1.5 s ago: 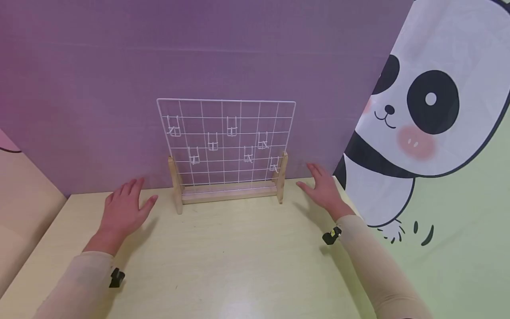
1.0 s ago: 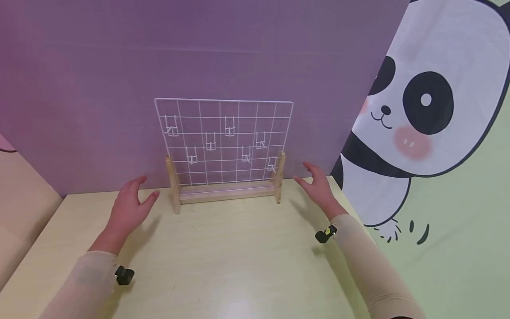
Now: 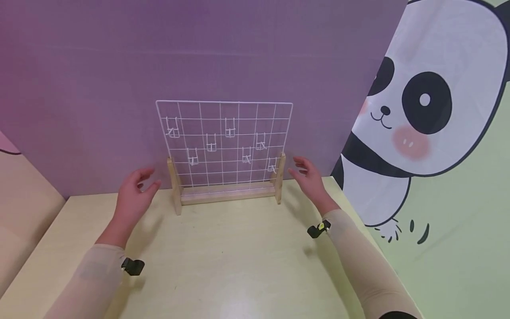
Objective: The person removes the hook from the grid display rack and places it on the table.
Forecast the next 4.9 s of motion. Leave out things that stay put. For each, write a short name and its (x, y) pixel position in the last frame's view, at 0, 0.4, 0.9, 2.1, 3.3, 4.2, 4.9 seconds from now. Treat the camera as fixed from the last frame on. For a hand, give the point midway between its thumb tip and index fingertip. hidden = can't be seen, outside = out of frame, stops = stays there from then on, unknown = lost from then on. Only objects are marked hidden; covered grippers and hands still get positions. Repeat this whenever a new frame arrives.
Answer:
left hand: (153, 174) (155, 167) (158, 158) (158, 148) (166, 135) (168, 134) (165, 128)
right hand: (284, 164) (281, 160) (277, 156) (271, 156) stops

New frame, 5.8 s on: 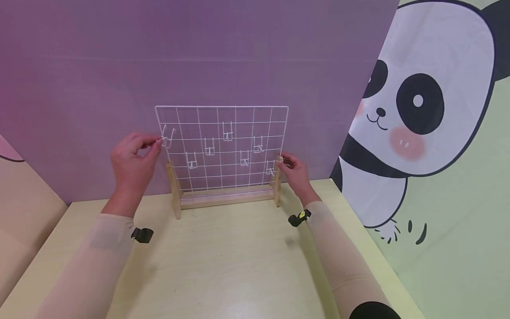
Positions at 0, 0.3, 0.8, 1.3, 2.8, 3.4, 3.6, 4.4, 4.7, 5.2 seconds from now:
white wire hook: (167, 139) (163, 145) (165, 160) (169, 171) (190, 190) (191, 197) (192, 200) (193, 208) (195, 210) (194, 212)
left hand: (157, 140) (154, 146) (156, 161) (160, 173) (179, 193) (181, 201) (182, 202) (185, 209) (185, 211) (186, 215)

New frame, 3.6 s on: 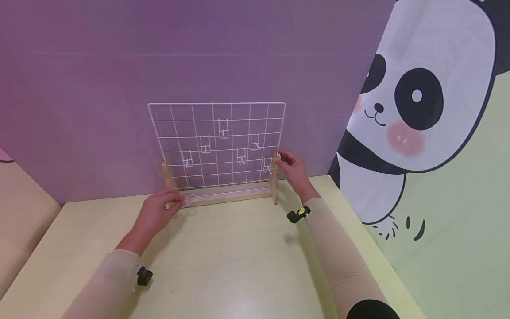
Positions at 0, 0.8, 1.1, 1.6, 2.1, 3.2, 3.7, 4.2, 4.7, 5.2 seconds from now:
white wire hook: (189, 199) (190, 207) stops
left hand: (179, 202) (181, 208) (182, 210) (183, 214) (184, 216) (184, 218) (184, 217) (185, 208) (182, 191) (182, 175)

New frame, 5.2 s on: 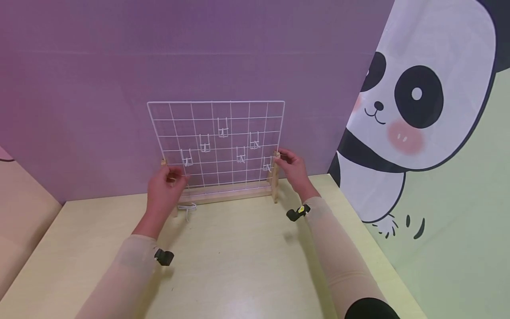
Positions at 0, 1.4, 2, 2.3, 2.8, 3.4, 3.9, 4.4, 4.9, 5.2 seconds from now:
white wire hook: (187, 159) (188, 158) (191, 154) (190, 153) (188, 155) (191, 162) (195, 166) (195, 174) (199, 178) (203, 181)
left hand: (182, 173) (183, 164) (183, 155) (181, 155) (179, 157) (182, 164) (183, 167) (184, 168) (189, 173) (194, 179)

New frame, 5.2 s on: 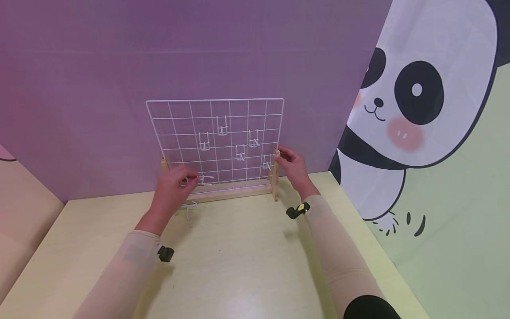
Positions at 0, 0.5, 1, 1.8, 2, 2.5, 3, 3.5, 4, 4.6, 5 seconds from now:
white wire hook: (203, 180) (208, 188) (209, 193) (210, 201) stops
left hand: (193, 178) (198, 187) (200, 192) (200, 201) (200, 202) (201, 205) (202, 209) (202, 210) stops

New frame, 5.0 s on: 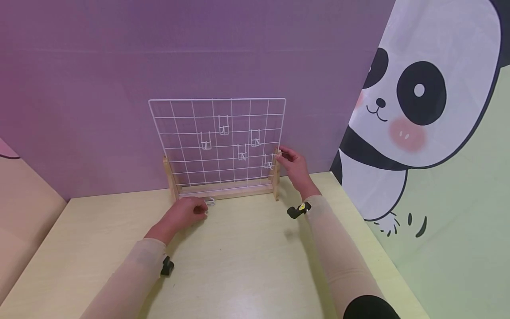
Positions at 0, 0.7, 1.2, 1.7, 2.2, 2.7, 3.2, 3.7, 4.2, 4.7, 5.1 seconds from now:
left hand: (201, 212) (202, 209) (204, 196) (201, 179) (200, 162) (201, 152) (203, 150) (203, 150) (201, 147) (198, 141) (197, 142)

